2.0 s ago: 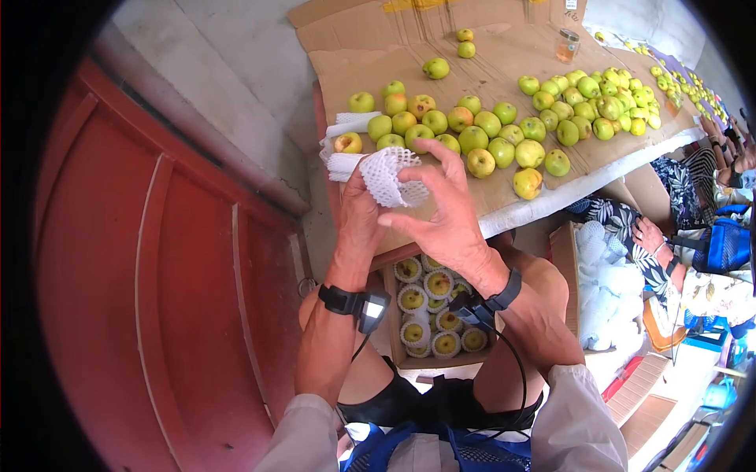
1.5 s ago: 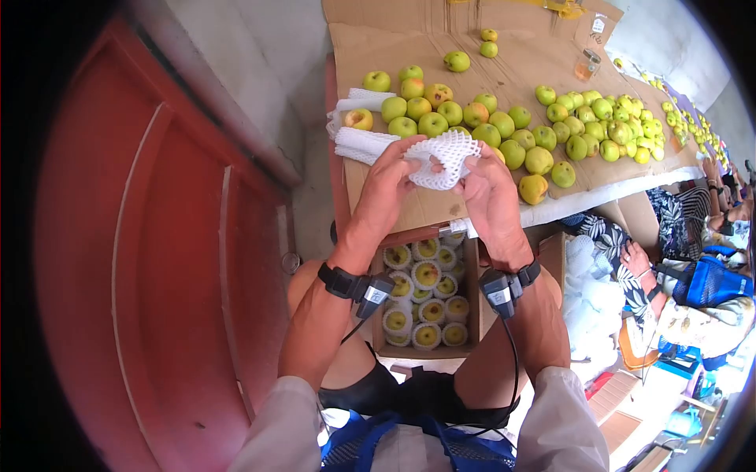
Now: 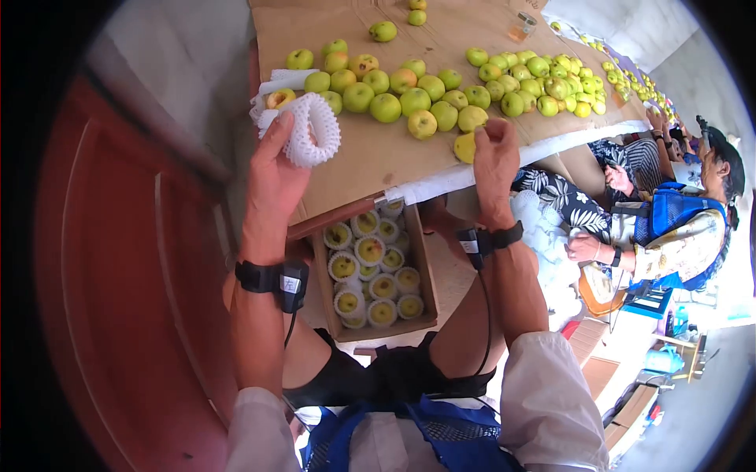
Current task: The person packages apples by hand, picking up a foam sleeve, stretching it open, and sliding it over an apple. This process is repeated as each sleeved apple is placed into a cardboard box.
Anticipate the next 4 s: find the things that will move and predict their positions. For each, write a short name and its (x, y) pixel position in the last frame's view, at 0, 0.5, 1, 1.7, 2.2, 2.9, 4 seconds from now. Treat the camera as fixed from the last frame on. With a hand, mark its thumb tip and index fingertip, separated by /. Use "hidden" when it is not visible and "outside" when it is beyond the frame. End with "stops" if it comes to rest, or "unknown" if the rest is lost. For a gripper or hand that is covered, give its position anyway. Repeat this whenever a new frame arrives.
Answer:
white foam net sleeve: (310, 130) (309, 129) (301, 124) (297, 131) (317, 136) (351, 153) (352, 165)
yellow blemished apple: (468, 147) (463, 146) (403, 153) (346, 166) stops
left hand: (280, 114)/(295, 101) (282, 120)/(289, 100) (270, 118)/(279, 96) (270, 118)/(280, 100) (285, 117)/(304, 103) (327, 133)/(345, 132) (326, 144)/(333, 154)
right hand: (479, 131)/(490, 124) (459, 161)/(476, 134) (409, 169)/(411, 139) (348, 186)/(346, 145) (361, 135)/(358, 121) (372, 123)/(354, 134) (357, 138)/(367, 143)

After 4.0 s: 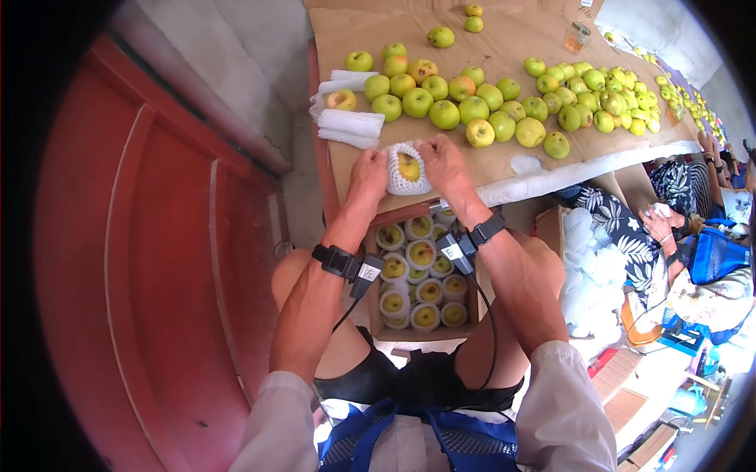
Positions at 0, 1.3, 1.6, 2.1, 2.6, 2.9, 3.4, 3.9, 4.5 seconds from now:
white foam net sleeve: (409, 170) (420, 157) (422, 155) (426, 153) (426, 154) (420, 151) (424, 174) (428, 271) (418, 279)
yellow blemished apple: (409, 169) (419, 155) (420, 154) (424, 151) (427, 156) (421, 154) (432, 184) (433, 270) (420, 278)
left hand: (385, 147)/(390, 158) (389, 138)/(400, 141) (388, 134)/(398, 140) (393, 132)/(403, 139) (417, 149)/(407, 137) (410, 149)/(393, 137) (434, 187)/(409, 153) (392, 171)/(383, 161) (370, 163)/(374, 158)
right hand: (415, 143)/(425, 149) (436, 123)/(435, 129) (440, 121)/(436, 128) (446, 120)/(443, 125) (454, 122)/(453, 125) (432, 145)/(450, 119) (416, 210)/(430, 170) (420, 285)/(428, 256) (408, 293)/(416, 266)

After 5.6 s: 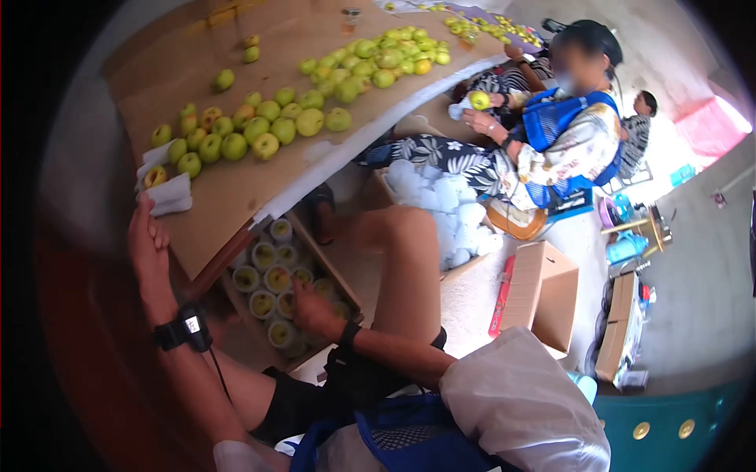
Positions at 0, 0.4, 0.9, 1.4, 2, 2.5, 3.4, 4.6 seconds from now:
white foam net sleeve: (172, 206) (172, 206) (172, 206) (172, 206) (172, 206) (182, 201) (159, 192) (150, 222)
folded white foam net sleeve: (169, 192) (169, 192) (169, 192) (169, 192) (163, 188) (176, 171) (174, 177) (178, 196)
left hand: (142, 196)/(152, 204) (146, 180)/(159, 190) (125, 198)/(137, 204) (106, 236)/(113, 235) (126, 219)/(133, 214) (178, 203)/(180, 196) (162, 183)/(165, 181) (149, 210)/(155, 209)
right hand: (299, 312)/(295, 278) (338, 254)/(366, 206) (676, 310)/(702, 256) (205, 190)/(200, 171) (175, 195)/(173, 180) (186, 179)/(190, 166) (181, 175)/(183, 177) (187, 205)/(189, 187)

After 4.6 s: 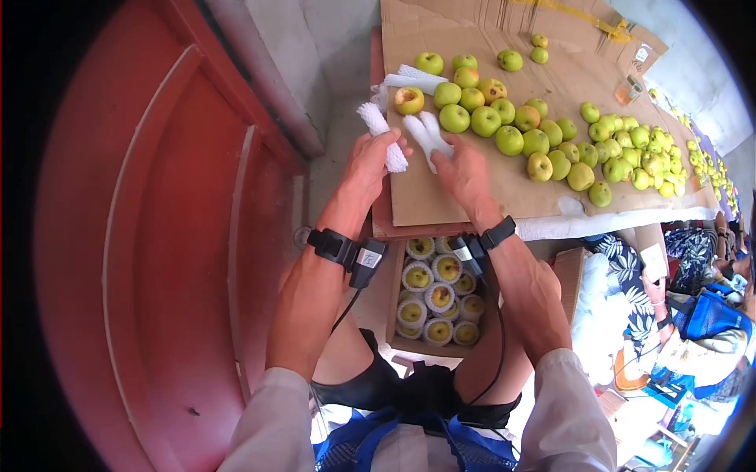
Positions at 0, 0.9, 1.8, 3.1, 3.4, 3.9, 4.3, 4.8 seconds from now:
white foam net sleeve: (383, 137) (405, 121) (462, 138) (476, 150) (475, 147) (482, 151) stops
folded white foam net sleeve: (428, 138) (430, 122) (439, 114) stops
left hand: (399, 130)/(401, 133) (419, 113)/(415, 106) (452, 159)/(449, 125) (477, 152)/(465, 130) (460, 140)/(463, 134) (463, 142)/(469, 132) (459, 146)/(468, 139) (461, 147)/(465, 141)
right hand: (436, 157)/(446, 140) (425, 147)/(442, 130) (456, 138)/(461, 135) (488, 138)/(479, 128) (493, 140)/(482, 128) (505, 135)/(497, 121) (503, 138)/(496, 126) (501, 141)/(500, 127)

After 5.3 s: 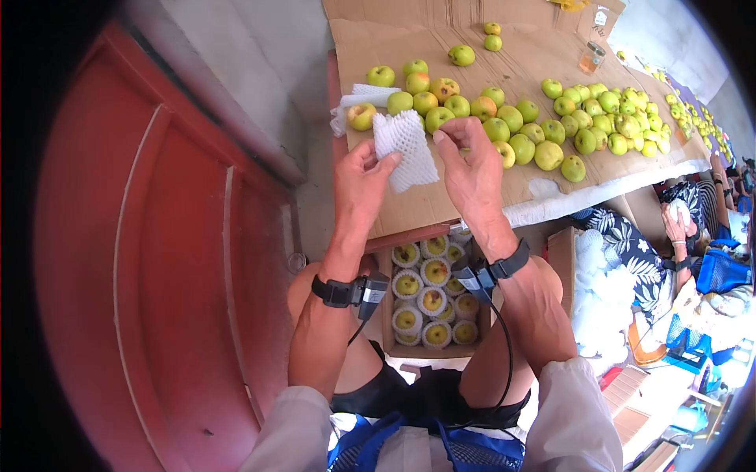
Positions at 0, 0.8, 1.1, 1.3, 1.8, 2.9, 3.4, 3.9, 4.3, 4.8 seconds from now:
white foam net sleeve: (405, 151) (405, 148) (408, 149) (414, 147) (434, 149) (421, 145) (419, 160) (410, 161) (410, 151) (419, 154)
left hand: (400, 155)/(399, 146) (385, 159)/(387, 137) (385, 159)/(390, 138) (384, 162)/(398, 141) (404, 168)/(425, 141) (400, 165)/(404, 137) (408, 158)/(412, 143) (384, 144)/(404, 137) (402, 164)/(410, 141) (391, 152)/(401, 135)
right hand: (437, 137)/(443, 130) (427, 158)/(421, 159) (428, 155)/(418, 151) (434, 153)/(418, 148) (445, 153)/(433, 139) (441, 153)/(438, 134) (438, 161)/(430, 148) (435, 156)/(422, 162) (447, 139)/(427, 143) (453, 135)/(430, 134)

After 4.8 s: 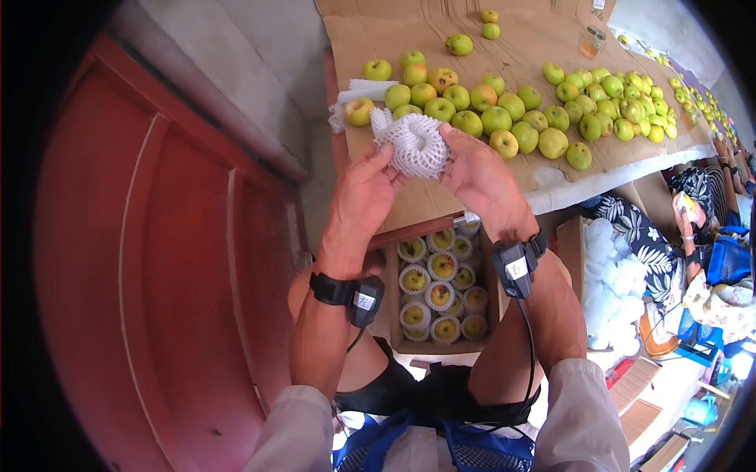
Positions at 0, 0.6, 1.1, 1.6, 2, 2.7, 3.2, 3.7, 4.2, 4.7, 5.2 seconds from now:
white foam net sleeve: (416, 146) (425, 149) (408, 149) (385, 148) (404, 146) (413, 178) (412, 197) (359, 190) (354, 199) (337, 194) (365, 171)
yellow apple with brown spot: (503, 144) (503, 144) (503, 144) (503, 144) (503, 144) (503, 144) (503, 144) (503, 144) (498, 143) (479, 157) (436, 183)
left hand: (386, 145)/(397, 128) (392, 144)/(386, 140) (399, 157)/(396, 147) (377, 149)/(376, 125) (381, 154)/(382, 136) (367, 163)/(405, 160) (387, 184)/(416, 171) (329, 180)/(351, 173) (321, 190)/(346, 180) (304, 189)/(327, 180) (336, 166)/(350, 154)
right hand: (449, 125)/(427, 125) (445, 131)/(432, 131) (420, 142)/(415, 139) (414, 152)/(413, 141) (417, 156)/(427, 134) (440, 157)/(428, 152) (435, 189)/(424, 192) (511, 163)/(525, 140) (494, 164)/(500, 133) (486, 157)/(476, 156) (441, 201)/(432, 165)

